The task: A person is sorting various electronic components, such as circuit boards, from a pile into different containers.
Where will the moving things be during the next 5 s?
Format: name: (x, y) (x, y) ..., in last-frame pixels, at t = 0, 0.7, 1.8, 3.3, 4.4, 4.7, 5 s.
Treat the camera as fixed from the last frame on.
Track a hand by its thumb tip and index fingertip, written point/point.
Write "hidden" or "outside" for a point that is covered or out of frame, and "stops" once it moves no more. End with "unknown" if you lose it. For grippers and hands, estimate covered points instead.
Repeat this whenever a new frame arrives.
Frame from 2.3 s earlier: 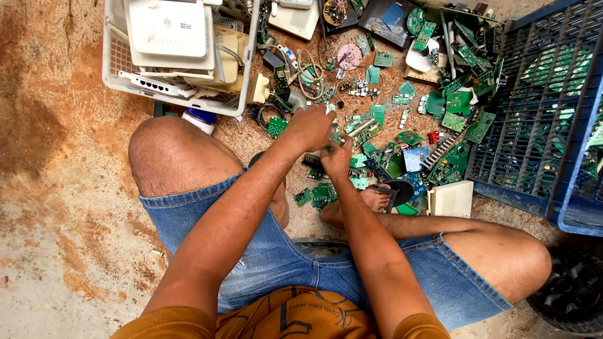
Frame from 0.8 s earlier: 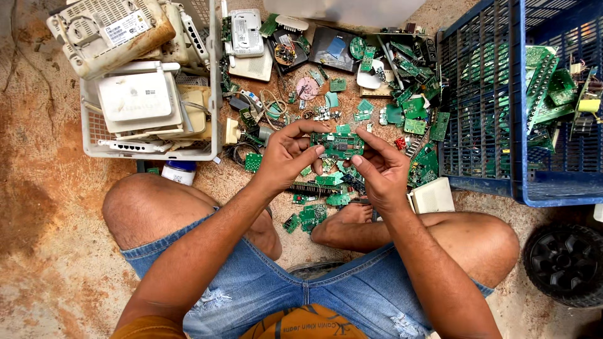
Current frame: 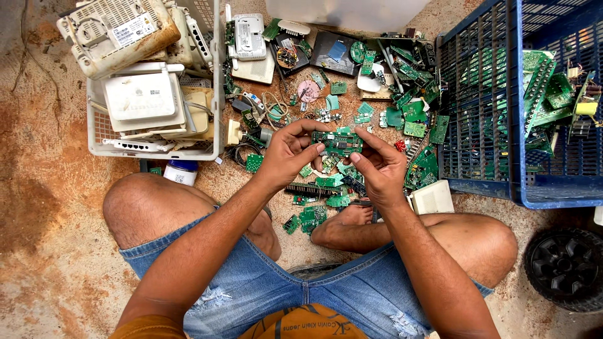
small rectangular green circuit board: (336, 142) (335, 138) (336, 138) (338, 135) (331, 128) (340, 134) (341, 147)
left hand: (322, 146)/(328, 129) (321, 142)/(328, 125) (335, 152)/(344, 121) (324, 145)/(332, 121) (327, 139)/(332, 119) (332, 150)/(346, 132) (341, 162)/(351, 145)
right hand: (352, 156)/(359, 131) (349, 152)/(357, 128) (347, 146)/(353, 122) (359, 137)/(360, 128) (343, 144)/(351, 120) (338, 149)/(345, 120) (338, 149)/(341, 125)

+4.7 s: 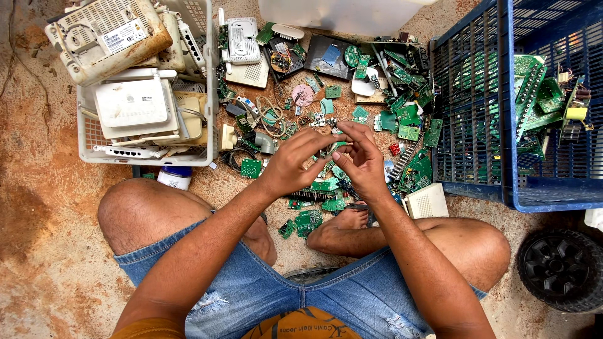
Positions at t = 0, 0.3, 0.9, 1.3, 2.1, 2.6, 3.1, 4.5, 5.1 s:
small rectangular green circuit board: (334, 138) (335, 151) (341, 153) (335, 143) (330, 138) (330, 146) (339, 139) (573, 204) (582, 163)
left hand: (327, 155)/(340, 136) (336, 166)/(346, 150) (318, 153)/(343, 144) (316, 145)/(334, 138) (319, 142)/(326, 129) (311, 146)/(320, 145) (328, 153)/(334, 136) (552, 192)/(549, 190) (491, 189)/(482, 183)
right hand: (333, 153)/(340, 124) (333, 153)/(336, 129) (333, 159)/(333, 135) (342, 146)/(342, 132) (342, 143)/(342, 140) (341, 148)/(336, 133) (352, 141)/(352, 121) (589, 218)/outside (594, 182)/outside

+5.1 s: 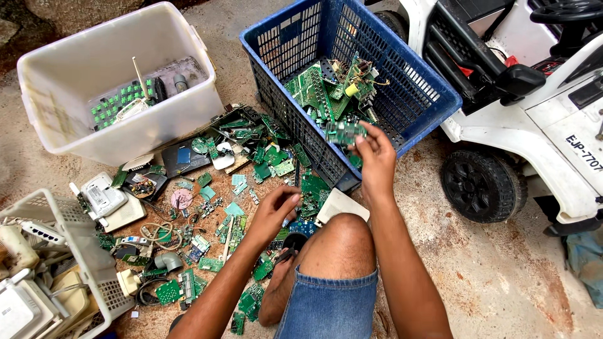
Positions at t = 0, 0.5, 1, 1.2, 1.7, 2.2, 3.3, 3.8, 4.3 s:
small rectangular green circuit board: (345, 133) (338, 73) (338, 82) (334, 81) hidden hidden hidden hidden hidden
left hand: (297, 196)/(300, 192) (257, 275)/(259, 279) (239, 274)/(243, 278) (237, 274)/(241, 277) (228, 268)/(233, 264) (213, 285)/(217, 275) (240, 280)/(242, 276) (235, 289)/(233, 276) (236, 272)/(230, 265)
right hand: (361, 139)/(363, 123) (350, 75)/(354, 64) (348, 83)/(351, 78) (344, 82)/(352, 77) (312, 113)/(318, 99) (234, 222)/(233, 207) (203, 248)/(200, 240) (215, 243)/(213, 235) (216, 252)/(214, 245)

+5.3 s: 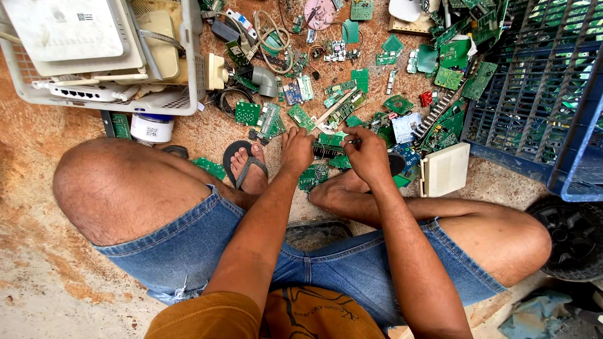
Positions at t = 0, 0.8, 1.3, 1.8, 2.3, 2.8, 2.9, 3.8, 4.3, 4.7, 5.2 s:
long narrow green circuit board with black connector and metal pins: (327, 150) (349, 112) (351, 122) (358, 121) (356, 118) (364, 131) (363, 132) (364, 137) (359, 133) (360, 129) (368, 124)
left hand: (310, 147)/(312, 144) (333, 99)/(335, 104) (321, 148)/(328, 113) (321, 127)/(336, 102) (329, 122)/(335, 108) (350, 129)/(349, 120) (350, 134)/(349, 123) (356, 133)/(356, 124) (355, 124)/(358, 120) (357, 127)/(358, 117) (360, 135)/(364, 108)
right hand: (344, 145)/(343, 132) (371, 124)/(378, 100) (376, 119)/(394, 88) (387, 123)/(402, 97) (395, 122)/(406, 97) (376, 132)/(421, 91) (376, 132)/(415, 94) (382, 131)/(416, 89) (379, 128)/(386, 105) (361, 130)/(366, 113) (376, 125)/(379, 105)

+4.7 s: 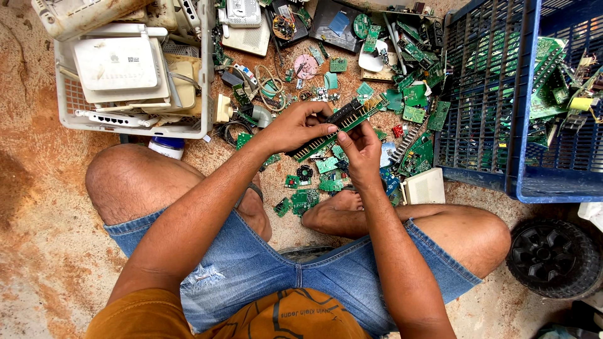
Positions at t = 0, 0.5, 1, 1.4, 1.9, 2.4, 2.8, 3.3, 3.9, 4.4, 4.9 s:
long narrow green circuit board with black connector and metal pins: (337, 128) (343, 124) (351, 119) (351, 119) (353, 116) (345, 100) (344, 100) (335, 93) (333, 91) (333, 94) (327, 87)
left hand: (335, 128)/(336, 122) (338, 134)/(341, 116) (333, 130)/(340, 114) (336, 130)/(342, 116) (337, 148)/(343, 120) (333, 131)/(340, 111) (334, 131)/(339, 111) (333, 122)/(334, 106) (331, 120)/(331, 106) (332, 123)/(331, 108) (333, 116)/(329, 104)
right hand: (340, 134)/(343, 122) (350, 128)/(352, 115) (356, 126)/(358, 112) (356, 126)/(362, 115) (349, 125)/(359, 114) (336, 133)/(347, 114) (338, 133)/(347, 114) (342, 132)/(348, 112) (344, 126)/(354, 116) (353, 129)/(351, 120) (338, 131)/(341, 119)

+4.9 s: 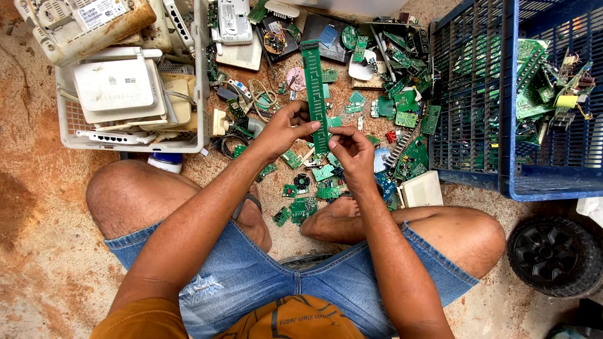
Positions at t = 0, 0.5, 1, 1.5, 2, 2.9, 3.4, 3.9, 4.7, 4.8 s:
long narrow green circuit board with black connector and metal pins: (316, 97) (335, 122) (335, 127) (329, 123) (329, 126) (332, 124) (329, 139) (328, 142) (304, 94) (306, 97)
left hand: (322, 124)/(319, 113) (322, 140)/(327, 118) (319, 146)/(325, 124) (300, 134)/(308, 112) (293, 127)/(301, 114) (313, 149)/(313, 127) (329, 144)/(332, 134) (326, 149)/(328, 136) (303, 103)/(294, 90) (302, 106)/(293, 92)
right hand: (328, 139)/(331, 127) (337, 135)/(342, 122) (341, 136)/(347, 129) (351, 133)/(360, 117) (357, 135)/(358, 116) (349, 133)/(371, 107) (350, 134)/(376, 105) (346, 135)/(372, 106) (334, 139)/(343, 110) (335, 138)/(345, 110)

